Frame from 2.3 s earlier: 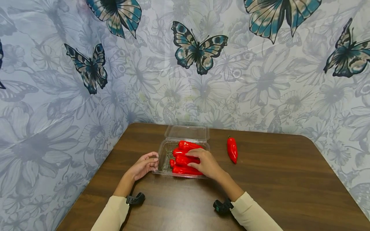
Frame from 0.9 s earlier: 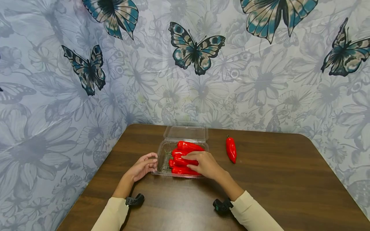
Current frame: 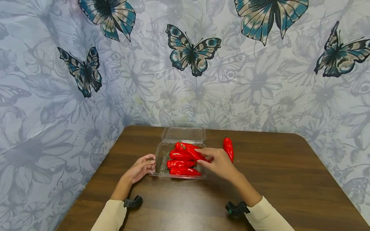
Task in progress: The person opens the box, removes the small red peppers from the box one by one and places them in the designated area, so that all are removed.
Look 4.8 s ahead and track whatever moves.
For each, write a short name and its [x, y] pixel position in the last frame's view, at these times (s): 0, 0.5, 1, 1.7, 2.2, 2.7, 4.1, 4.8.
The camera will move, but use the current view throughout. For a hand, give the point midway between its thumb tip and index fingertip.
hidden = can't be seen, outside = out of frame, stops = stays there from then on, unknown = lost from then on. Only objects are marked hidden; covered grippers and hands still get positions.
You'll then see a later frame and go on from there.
small red pepper: [196, 154] [208, 155] [218, 149] [228, 147] [234, 149] [238, 149] [240, 152] [237, 153]
right hand: [197, 157] [208, 157] [218, 151] [229, 146] [233, 146] [238, 146] [241, 148] [241, 149]

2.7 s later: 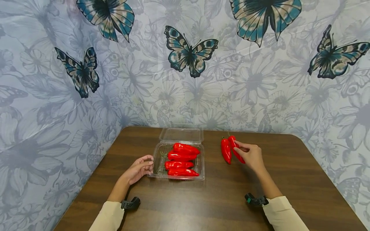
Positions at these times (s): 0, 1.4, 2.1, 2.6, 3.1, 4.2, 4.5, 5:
right hand: [236, 146] [239, 148] [239, 149] [241, 148] [239, 143] [193, 147] [185, 147] [181, 147]

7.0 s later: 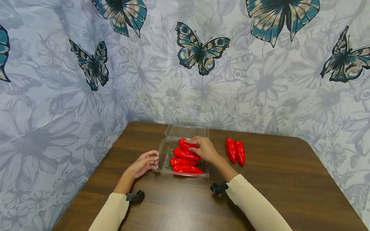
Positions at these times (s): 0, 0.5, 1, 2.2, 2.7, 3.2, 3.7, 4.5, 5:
small red pepper: [189, 145] [191, 143] [194, 142] [210, 144] [219, 146] [227, 146] [232, 145] [239, 144] [244, 145]
right hand: [187, 146] [189, 143] [192, 141] [210, 141] [219, 141] [227, 143] [233, 141] [241, 140] [247, 140]

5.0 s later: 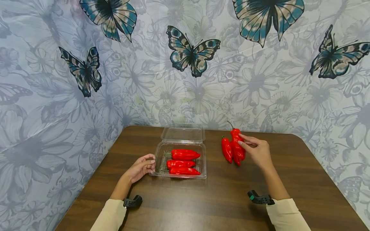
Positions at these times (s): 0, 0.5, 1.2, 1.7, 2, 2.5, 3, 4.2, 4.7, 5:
small red pepper: [238, 144] [242, 145] [244, 146] [245, 148] [246, 149] [247, 151] stops
right hand: [240, 139] [243, 139] [246, 141] [247, 142] [248, 144] [249, 146] stops

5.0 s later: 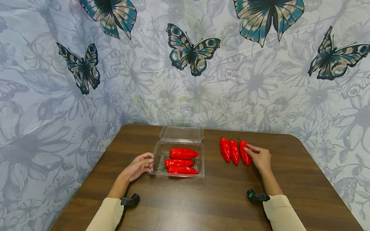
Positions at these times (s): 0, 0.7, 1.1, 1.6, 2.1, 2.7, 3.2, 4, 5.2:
right hand: [247, 147] [256, 140] [252, 137] [244, 136] [234, 139] [219, 144] [200, 151] [184, 155] [181, 155]

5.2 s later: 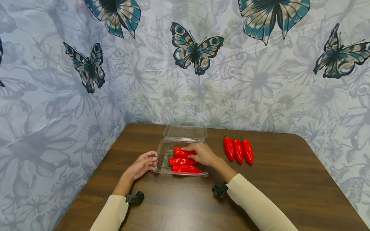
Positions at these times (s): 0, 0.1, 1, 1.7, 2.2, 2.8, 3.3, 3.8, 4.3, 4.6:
small red pepper: [187, 153] [186, 153] [186, 149] [191, 147] [199, 145] [208, 147] [215, 148] [221, 147] [226, 145] [230, 144]
right hand: [185, 154] [184, 154] [184, 151] [190, 148] [198, 147] [208, 146] [215, 146] [220, 144] [227, 142] [231, 140]

